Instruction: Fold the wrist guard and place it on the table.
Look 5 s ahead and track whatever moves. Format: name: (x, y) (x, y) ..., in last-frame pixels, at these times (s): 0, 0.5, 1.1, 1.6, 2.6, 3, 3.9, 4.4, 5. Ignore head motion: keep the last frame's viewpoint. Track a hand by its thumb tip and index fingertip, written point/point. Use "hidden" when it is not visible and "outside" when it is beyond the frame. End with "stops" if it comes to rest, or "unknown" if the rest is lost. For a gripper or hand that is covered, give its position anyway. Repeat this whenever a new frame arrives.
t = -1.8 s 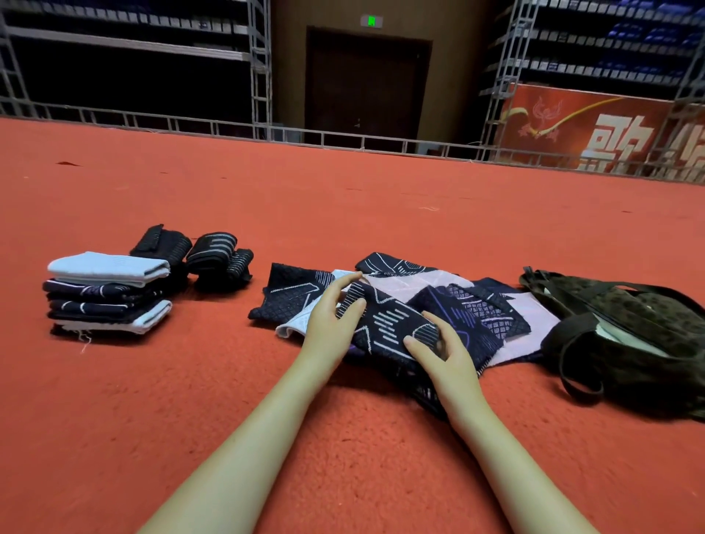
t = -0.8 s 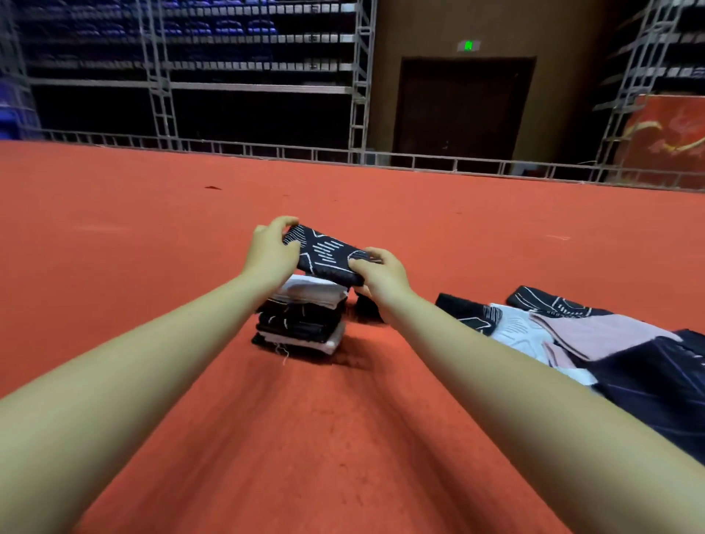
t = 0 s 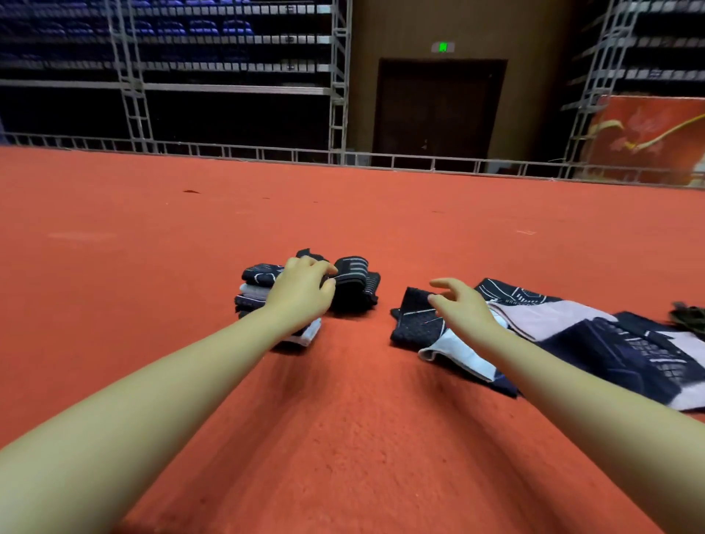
navy knit guard with purple lines: (600, 352) (568, 368) (570, 370) (555, 371) (532, 385) (493, 393) (506, 385) (509, 395) (516, 397)
left hand: (329, 277)/(334, 269) (491, 350)/(500, 339) (566, 349)/(541, 327) (549, 353)/(545, 343) (502, 339)/(516, 335) (468, 347)/(481, 340) (453, 334)/(459, 322) (498, 365)/(505, 354) (517, 378)/(517, 359)
right hand: (430, 298)/(427, 284) (591, 347)/(588, 327) (615, 335)/(614, 324) (591, 356)/(581, 330) (579, 347)/(576, 324) (535, 363)/(520, 346) (581, 360)/(582, 365) (549, 381)/(532, 363) (543, 378)/(537, 355)

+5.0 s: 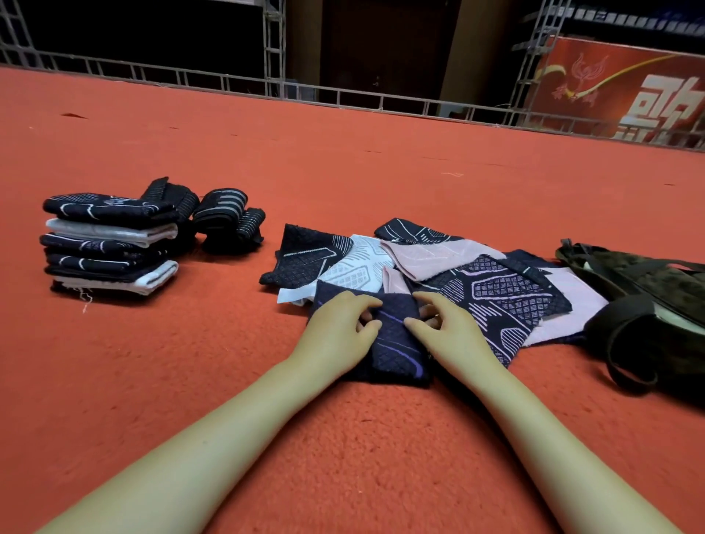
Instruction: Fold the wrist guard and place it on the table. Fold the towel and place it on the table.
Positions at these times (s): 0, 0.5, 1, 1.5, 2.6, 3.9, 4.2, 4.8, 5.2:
navy knit guard with purple lines: (386, 339) (403, 337) (385, 330) (361, 329) (324, 301) (204, 278) stops
white knit guard with grey pattern: (352, 269) (352, 269) (352, 269) (352, 269) (352, 269) (303, 261) (334, 265) (326, 241) (318, 233)
left hand: (378, 319)/(383, 299) (392, 326)/(396, 299) (373, 294)/(391, 297) (336, 301)/(339, 262) (327, 268)/(327, 241) (298, 268)/(299, 252) (336, 306)/(345, 283) (307, 247)/(321, 221) (302, 255)/(326, 220)
right hand: (406, 318)/(405, 295) (408, 312)/(404, 291) (396, 319)/(385, 299) (380, 314)/(390, 286) (363, 323)/(374, 287) (346, 294)/(342, 289) (379, 297)/(371, 290) (402, 262)/(390, 259) (380, 271)/(379, 243)

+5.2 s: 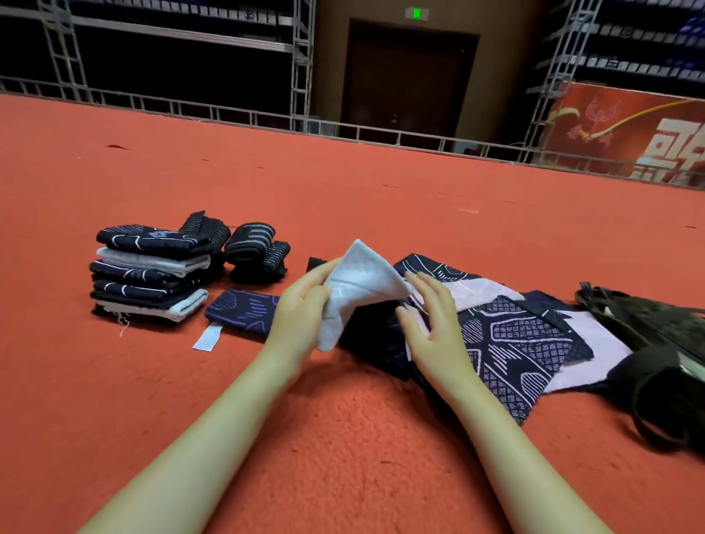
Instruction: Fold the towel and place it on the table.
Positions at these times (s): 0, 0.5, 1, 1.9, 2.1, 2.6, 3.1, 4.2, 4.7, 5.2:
white knit guard with grey pattern: (358, 284) (352, 306) (361, 325) (375, 338) (365, 337) (377, 337) (382, 335) (364, 338) (373, 348) (341, 310)
left hand: (328, 291)/(353, 259) (307, 271)/(324, 245) (290, 291)/(304, 270) (332, 328)/(332, 303) (339, 324)/(345, 308) (367, 335)/(371, 312) (372, 347)/(375, 314) (341, 331)/(345, 292) (354, 313)/(360, 293) (312, 281)/(312, 259)
right hand: (401, 309)/(400, 281) (399, 297)/(396, 276) (417, 314)/(419, 321) (421, 318)/(419, 298) (379, 332)/(379, 315) (390, 345)/(395, 309) (402, 324)/(403, 302) (373, 350)/(370, 315) (389, 345)/(371, 310) (360, 330)/(367, 309)

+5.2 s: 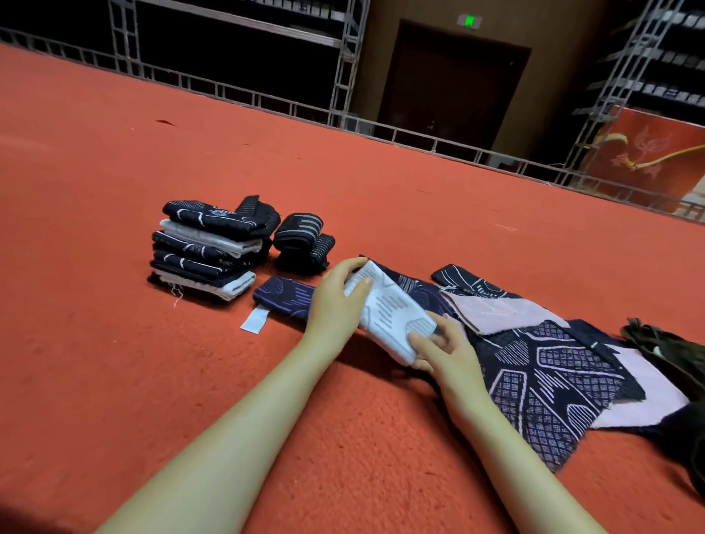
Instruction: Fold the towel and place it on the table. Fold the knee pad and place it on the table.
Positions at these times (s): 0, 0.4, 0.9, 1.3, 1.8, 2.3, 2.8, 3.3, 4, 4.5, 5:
white knit guard with grey pattern: (390, 313) (301, 284) (320, 293) (307, 293) stops
black knit guard with pink lattice pattern: (545, 383) (545, 383) (545, 383) (548, 381) (499, 392) (435, 375) (435, 376) (437, 375) (438, 379) (440, 379) (464, 370)
left hand: (364, 280)/(366, 258) (279, 274)/(264, 256) (305, 282)/(308, 270) (399, 314)/(406, 303) (473, 364)/(479, 329) (396, 303)/(415, 290) (369, 311)/(379, 299) (401, 331)/(413, 312) (438, 352)/(440, 325) (430, 372)/(443, 330) (450, 367)/(448, 330)
right hand: (406, 335)/(414, 315) (320, 295)/(326, 285) (416, 330)/(414, 315) (475, 373)/(465, 368) (498, 336)/(492, 334) (485, 362)/(483, 358) (504, 354)/(511, 339) (523, 337)/(507, 331) (454, 375)/(454, 351) (459, 365)/(467, 337) (482, 351)/(490, 322)

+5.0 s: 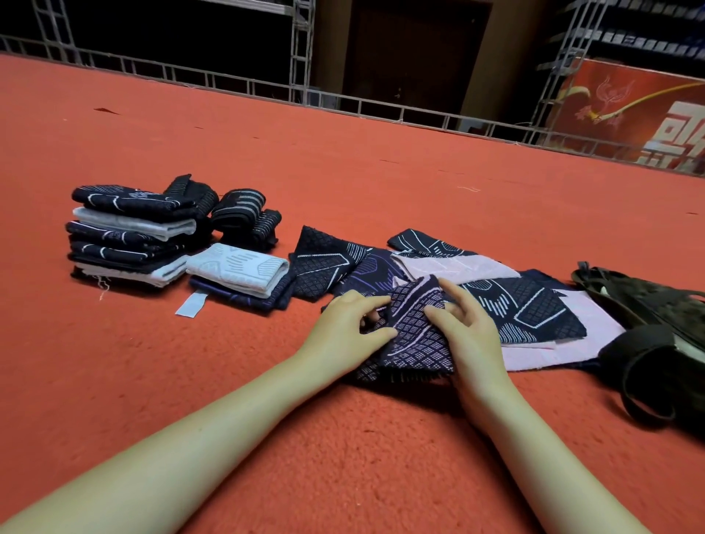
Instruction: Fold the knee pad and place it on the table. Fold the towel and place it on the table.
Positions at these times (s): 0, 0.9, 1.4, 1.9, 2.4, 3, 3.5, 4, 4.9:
black knit guard with pink lattice pattern: (410, 330) (379, 340) (379, 335) (392, 330) (344, 275) (271, 260) (238, 253) stops
pale pink knit guard: (405, 295) (405, 295) (405, 295) (405, 295) (405, 295) (405, 295) (405, 295) (403, 306) (385, 299)
charcoal knit guard with grey line pattern: (515, 310) (515, 310) (515, 310) (515, 310) (515, 310) (515, 310) (515, 310) (515, 310) (473, 318)
left hand: (395, 328)/(392, 292) (360, 308)/(364, 266) (355, 305)/(361, 266) (363, 295)/(371, 271) (303, 243)/(302, 219) (241, 246)/(239, 234) (288, 260)/(293, 251) (302, 264)/(312, 261) (359, 291)/(375, 283)
right hand: (423, 309)/(430, 279) (388, 327)/(407, 297) (383, 337)/(393, 289) (407, 317)/(411, 289) (365, 301)/(367, 274) (277, 273)/(271, 262) (353, 321)/(372, 293) (390, 337)/(404, 307) (381, 324)/(382, 293)

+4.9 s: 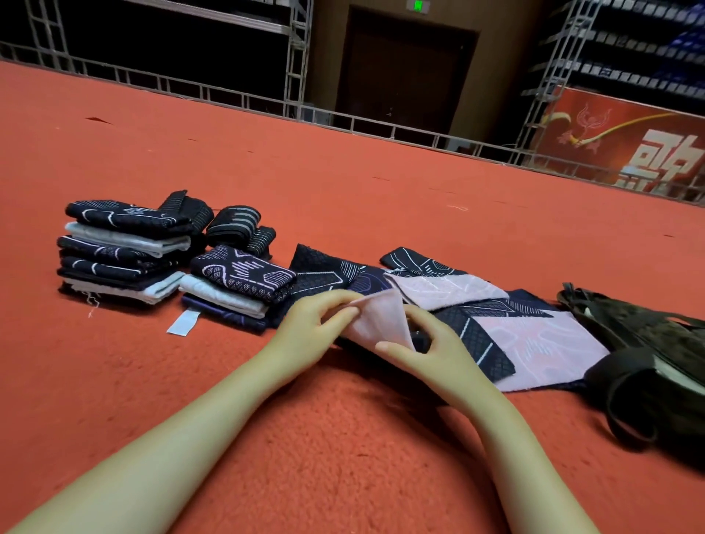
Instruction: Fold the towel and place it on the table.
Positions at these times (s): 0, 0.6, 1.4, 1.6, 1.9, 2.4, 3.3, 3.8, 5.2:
pale pink knit guard: (380, 319) (357, 304) (368, 314) (368, 318) (354, 319) (389, 325) (362, 340) (361, 340) (368, 339)
charcoal knit guard with grey line pattern: (468, 344) (432, 362) (374, 393) stops
left hand: (354, 310)/(370, 303) (317, 269)/(331, 250) (329, 261)/(329, 217) (326, 260)/(333, 222) (292, 256)/(298, 225) (313, 284)/(320, 257) (312, 311)/(320, 291) (327, 312)/(331, 296) (358, 314)/(371, 306)
right hand: (376, 345)/(378, 314) (399, 313)/(393, 296) (420, 297)/(406, 283) (410, 310)/(401, 287) (399, 341)/(393, 313) (453, 307)/(446, 300) (404, 336)/(391, 321) (376, 352)/(376, 325) (377, 341)/(381, 304)

